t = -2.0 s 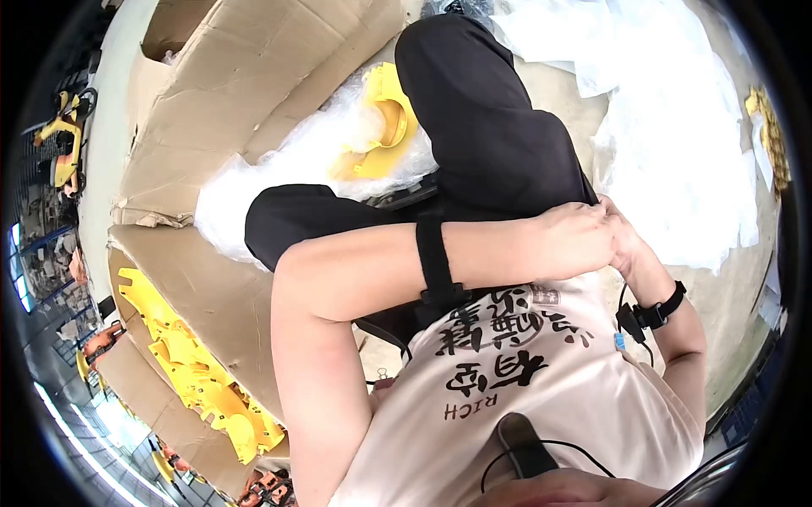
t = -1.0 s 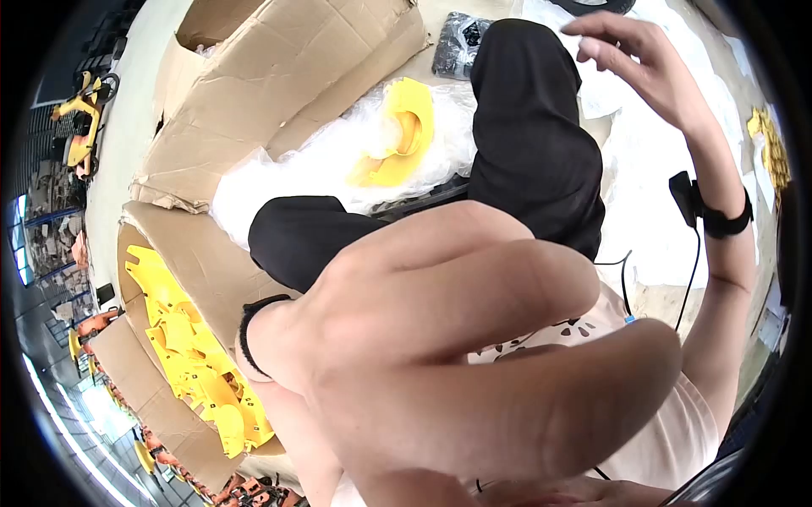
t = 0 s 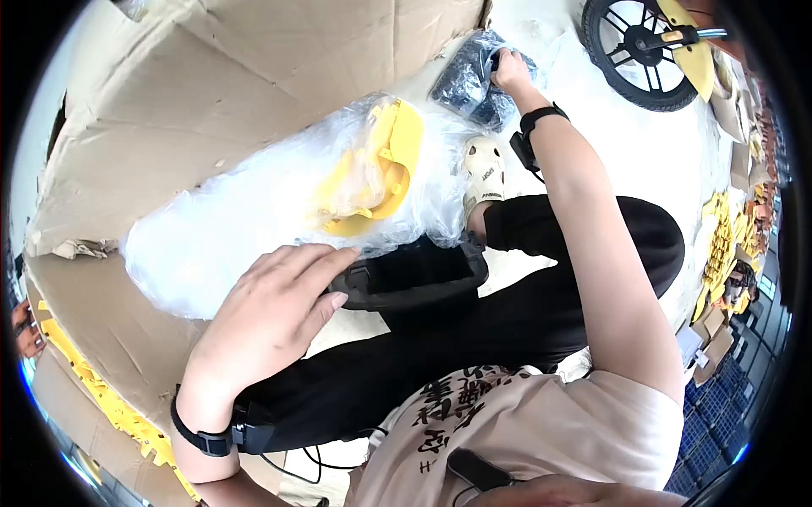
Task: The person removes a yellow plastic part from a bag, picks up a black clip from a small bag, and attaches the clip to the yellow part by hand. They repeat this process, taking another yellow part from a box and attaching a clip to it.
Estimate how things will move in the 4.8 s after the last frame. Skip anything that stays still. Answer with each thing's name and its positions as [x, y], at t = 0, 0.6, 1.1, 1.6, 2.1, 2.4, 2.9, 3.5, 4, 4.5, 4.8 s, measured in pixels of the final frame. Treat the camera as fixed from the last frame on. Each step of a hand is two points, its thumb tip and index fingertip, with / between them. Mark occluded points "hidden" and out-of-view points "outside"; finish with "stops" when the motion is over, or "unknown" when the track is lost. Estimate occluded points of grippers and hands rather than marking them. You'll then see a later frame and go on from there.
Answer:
yellow plastic panel: [381, 169] [381, 169] [381, 169] [382, 162] [377, 160] [378, 157] [382, 169] [369, 185] [346, 202] [386, 239] [399, 249]
handful of black clips: hidden hidden hidden hidden [495, 68] [504, 66] [516, 64] [554, 59] [551, 57] [601, 4] hidden
left hand: [339, 297]/[349, 250] [347, 279]/[355, 242] [398, 209]/[395, 195] [409, 199]/[398, 185] [382, 190]/[376, 175] [383, 193]/[378, 177] [371, 190]/[367, 181] [353, 215]/[357, 196] [334, 242]/[341, 226] [361, 285]/[364, 249] [339, 315]/[331, 302]
right hand: [496, 69]/[500, 49] [485, 70]/[487, 55] [493, 72]/[494, 62] [488, 63]/[484, 56] [496, 61]/[495, 54] [501, 53]/[504, 48] [523, 49]/[520, 49] [558, 41]/[559, 46] [562, 43]/[564, 43] outside unknown

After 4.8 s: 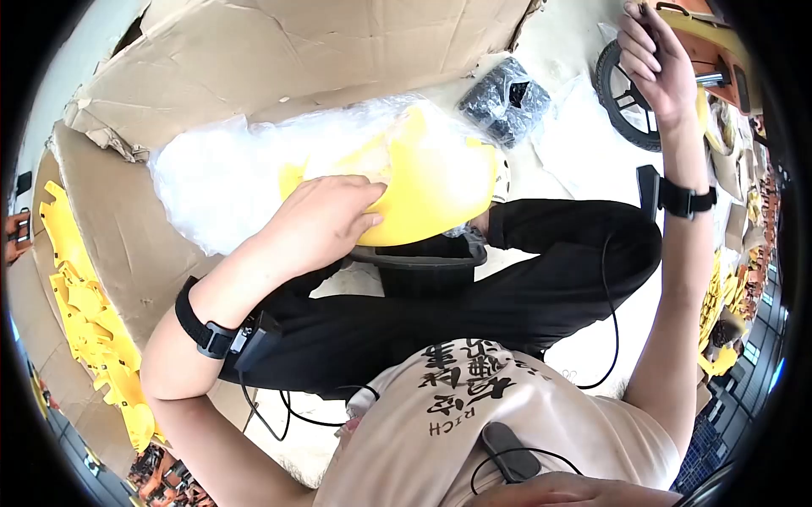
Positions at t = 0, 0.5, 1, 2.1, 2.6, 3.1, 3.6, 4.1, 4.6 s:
yellow plastic panel: [425, 190] [403, 194] [386, 245] [437, 208] [425, 215] [438, 173] [445, 177] [433, 173] [434, 177]
handful of black clips: [644, 15] [559, 128] [511, 136] [500, 153] [477, 178] [455, 160] [455, 162] [476, 152] [471, 156]
black metal clip: hidden hidden hidden hidden hidden hidden [439, 154] [429, 140] [424, 142]
left hand: [370, 219]/[366, 207] [338, 226]/[356, 216] [330, 217]/[343, 216] [382, 182]/[378, 121] [385, 189]/[402, 172] [425, 186]/[426, 142] [415, 170]/[425, 146] [417, 154]/[416, 135] [414, 152]/[414, 140]
right hand: [658, 14]/[639, 8] [558, 141]/[499, 137] [507, 147]/[482, 163] [485, 159]/[463, 162] [473, 191]/[456, 159] [440, 164]/[434, 191] [430, 163]/[430, 189] [442, 146]/[430, 145] [437, 149]/[429, 145]

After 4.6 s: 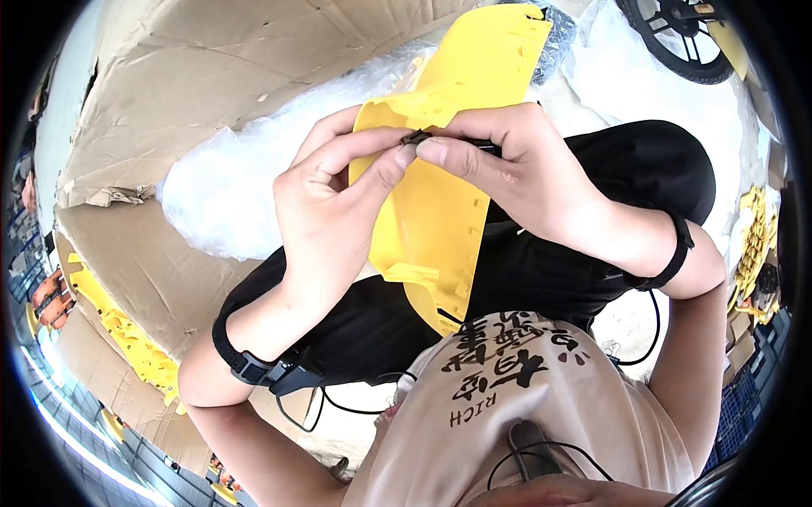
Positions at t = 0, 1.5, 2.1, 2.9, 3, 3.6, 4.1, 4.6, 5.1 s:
yellow plastic panel: [438, 177] [421, 145] [416, 149] [412, 181] [403, 187] [410, 182] [445, 207] [436, 197] [457, 202]
handful of black clips: [482, 147] [518, 158] [520, 166] hidden hidden hidden hidden hidden hidden
black metal clip: [415, 138] [452, 161] [453, 171] hidden hidden hidden hidden [455, 127] [459, 200]
left hand: [404, 154]/[403, 135] [363, 150]/[366, 137] [363, 156]/[367, 148] [380, 151]/[370, 141] [380, 141]/[371, 130] [397, 136]/[387, 118] [386, 146]/[388, 129] [398, 167]/[393, 148] [393, 195]/[386, 186]
right hand: [431, 150]/[423, 139] [472, 166]/[468, 198] [475, 170]/[474, 210] [492, 119]/[485, 152] [482, 107]/[470, 135] [483, 104]/[468, 128] [481, 86]/[447, 118] [472, 120]/[422, 136] [482, 213]/[423, 194]

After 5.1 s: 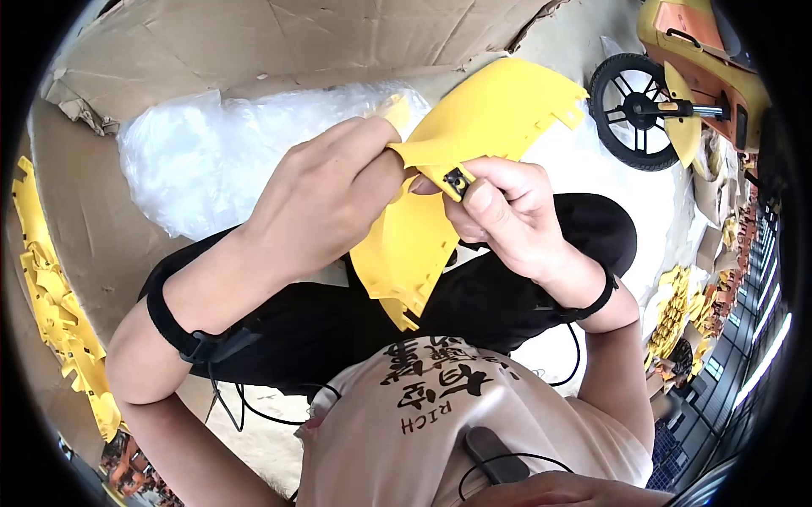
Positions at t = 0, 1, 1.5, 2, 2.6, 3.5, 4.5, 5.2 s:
yellow plastic panel: [438, 196] [446, 203] [441, 201] [436, 200] [432, 174] [420, 155] [404, 201] [397, 139]
handful of black clips: hidden hidden hidden [475, 195] [489, 182] [512, 162] hidden [544, 133]
black metal clip: [457, 181] [461, 200] [451, 172] [436, 166] [434, 190] [397, 191] [358, 245] [365, 205]
black metal clip: hidden hidden hidden hidden hidden [476, 171] [439, 199] [505, 115]
left hand: [385, 179]/[384, 169] [399, 197]/[392, 187] [390, 185]/[395, 171] [394, 182]/[403, 169] [359, 183]/[374, 169] [349, 157]/[344, 100] [378, 194]/[388, 150] [383, 147]/[355, 80]
right hand: [478, 187]/[422, 177] [471, 208]/[448, 187] [467, 180]/[437, 165] [428, 196]/[437, 171] [445, 171]/[439, 170] [488, 162]/[464, 165] [453, 197]/[434, 188] [526, 116]/[505, 119]

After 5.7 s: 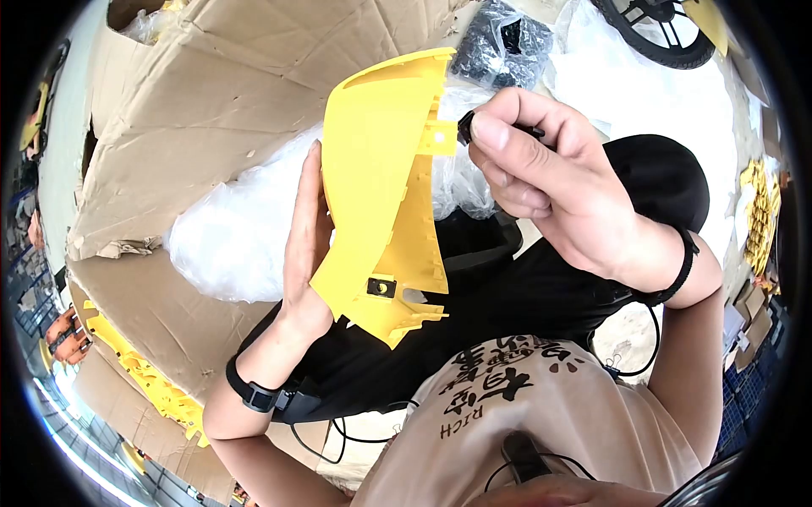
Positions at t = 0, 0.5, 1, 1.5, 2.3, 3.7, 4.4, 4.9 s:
yellow plastic panel: [381, 196] [378, 193] [388, 192] [395, 199] [400, 204] [364, 206] [370, 209] [373, 228]
handful of black clips: [529, 132] [529, 137] [527, 137] [518, 130] [518, 127] [453, 242] [454, 238] [476, 240]
black metal clip: [381, 288] [400, 274] [423, 266] [415, 272] [398, 278] [397, 251] [401, 264] [348, 175]
black metal clip: [466, 127] [460, 129] [459, 119] [450, 115] [440, 122] hidden [441, 79] [366, 89]
left hand: [372, 234]/[317, 142] [377, 225]/[304, 143] [394, 235]/[314, 151] [395, 235]/[320, 148] [392, 230]/[326, 131] [358, 212]/[293, 129] [369, 221]/[298, 130] [340, 226]/[329, 159]
right hand: [494, 121]/[485, 146] [482, 129]/[472, 143] [486, 117]/[475, 137] [478, 110]/[471, 135] [474, 115]/[450, 138] [411, 276]/[396, 262] [407, 261]/[391, 249] [447, 176]/[420, 233]

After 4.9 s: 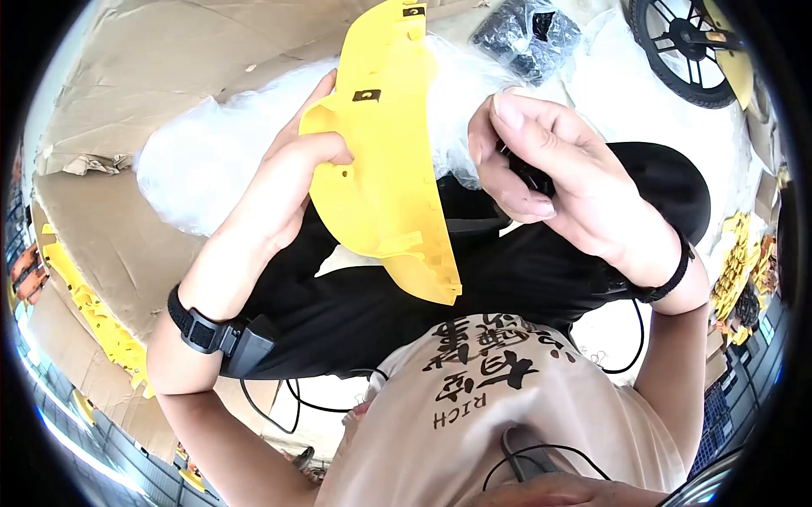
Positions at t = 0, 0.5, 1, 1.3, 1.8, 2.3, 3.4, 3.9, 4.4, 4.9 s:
yellow plastic panel: [381, 158] [377, 159] [377, 159] [369, 163] [383, 183] [389, 189] [392, 181] [386, 185] [387, 185] [392, 192]
handful of black clips: [529, 174] [512, 169] [504, 190] [515, 201] [493, 193] [495, 194] [473, 204] [493, 188] [495, 191] [495, 196]
black metal clip: [367, 95] [350, 82] [334, 67] [327, 66] [362, 77] [376, 77] hidden [363, 74] [367, 71] [379, 77]
black metal clip: [414, 11] hidden hidden hidden hidden hidden hidden [415, 32] [418, 26] [436, 28]
black metal clip: hidden hidden hidden [473, 150] [440, 206] [432, 214] [409, 222] [394, 218] [399, 221] [402, 241]
left hand: [349, 145]/[345, 78] [337, 142]/[357, 112] [331, 140]/[351, 123] [325, 132]/[348, 122] [346, 125]/[369, 127] [359, 123]/[382, 128] [358, 114]/[389, 119] [349, 116]/[377, 124] [350, 114]/[380, 120] [357, 121]/[388, 131]
right hand: [515, 95]/[460, 156] [503, 126]/[435, 131] [491, 160]/[435, 168] [482, 159]/[431, 133] [453, 210]/[428, 200] [447, 219]/[429, 208] [418, 226]/[426, 217] [482, 149]/[419, 152] [479, 147]/[415, 159] [475, 162]/[418, 157]

